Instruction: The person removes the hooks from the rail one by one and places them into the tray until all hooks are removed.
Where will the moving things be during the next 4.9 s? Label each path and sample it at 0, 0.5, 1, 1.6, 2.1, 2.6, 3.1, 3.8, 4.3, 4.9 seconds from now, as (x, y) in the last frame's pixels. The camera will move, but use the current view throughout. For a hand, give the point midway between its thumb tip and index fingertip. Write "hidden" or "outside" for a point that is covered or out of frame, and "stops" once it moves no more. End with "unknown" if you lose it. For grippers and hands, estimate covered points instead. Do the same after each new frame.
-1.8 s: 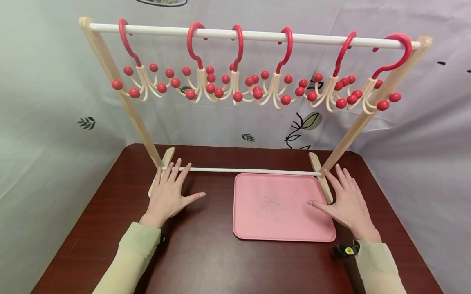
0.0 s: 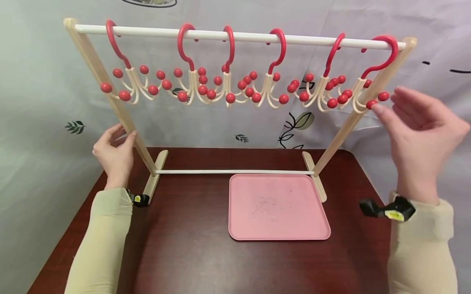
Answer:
red and cream multi-prong hook: (361, 82) (360, 82) (361, 82) (364, 76) (377, 71) (379, 84) (372, 100) (348, 135) (308, 162) (269, 179)
right hand: (389, 98) (387, 58) (384, 56) (394, 49) (412, 39) (413, 56) (405, 79) (367, 122) (316, 152) (269, 168)

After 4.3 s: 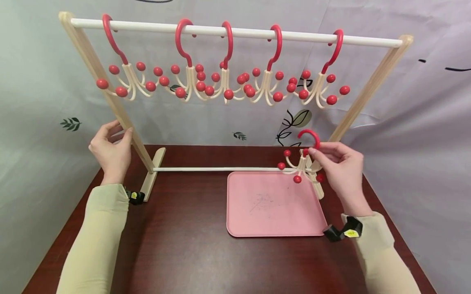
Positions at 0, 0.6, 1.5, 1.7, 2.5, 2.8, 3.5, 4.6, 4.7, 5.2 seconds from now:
red and cream multi-prong hook: (304, 158) (266, 175) (246, 181) stops
right hand: (312, 148) (266, 164) (249, 173) (249, 173) (248, 174) (252, 171) (276, 171) (336, 126) (339, 120) (347, 70)

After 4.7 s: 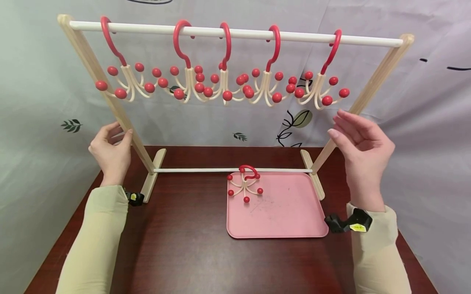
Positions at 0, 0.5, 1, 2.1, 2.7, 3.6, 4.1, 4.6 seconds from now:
red and cream multi-prong hook: (321, 78) (321, 78) (320, 77) (324, 76) (340, 68) (333, 105) (321, 125) (305, 147)
right hand: (339, 121) (347, 70) (331, 54) (340, 48) (363, 39) (356, 84) (339, 109) (317, 134)

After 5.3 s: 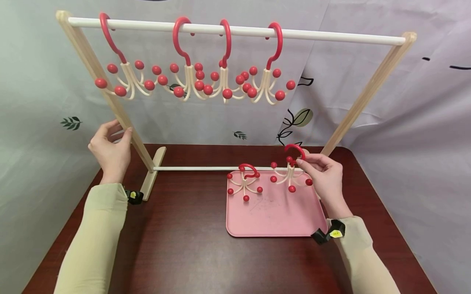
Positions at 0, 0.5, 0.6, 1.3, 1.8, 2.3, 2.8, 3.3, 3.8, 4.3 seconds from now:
red and cream multi-prong hook: (291, 170) (282, 179) (280, 180) (271, 182) stops
right hand: (299, 159) (288, 170) (286, 171) (276, 174) (277, 174) (284, 167) (295, 145) (291, 124) (289, 83) (278, 53)

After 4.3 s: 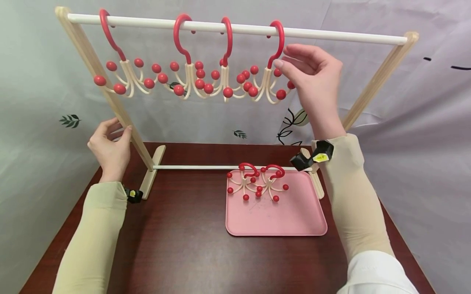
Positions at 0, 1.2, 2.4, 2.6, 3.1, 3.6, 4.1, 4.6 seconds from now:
red and cream multi-prong hook: (268, 72) (272, 70) (304, 85) (307, 94) (309, 121) (309, 141) (311, 158) (307, 173)
right hand: (280, 52) (279, 42) (320, 63) (322, 74) (325, 104) (323, 128) (322, 149) (316, 164)

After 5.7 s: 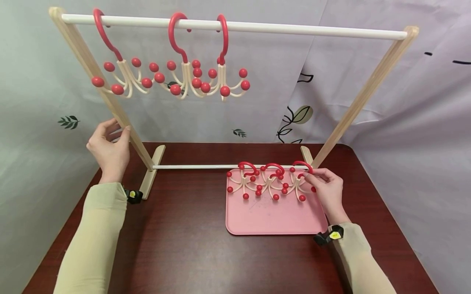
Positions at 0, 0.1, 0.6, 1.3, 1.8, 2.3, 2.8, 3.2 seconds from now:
right hand: (306, 173) (307, 173) (310, 170) (311, 154) (294, 145) (270, 120) (248, 80) unknown

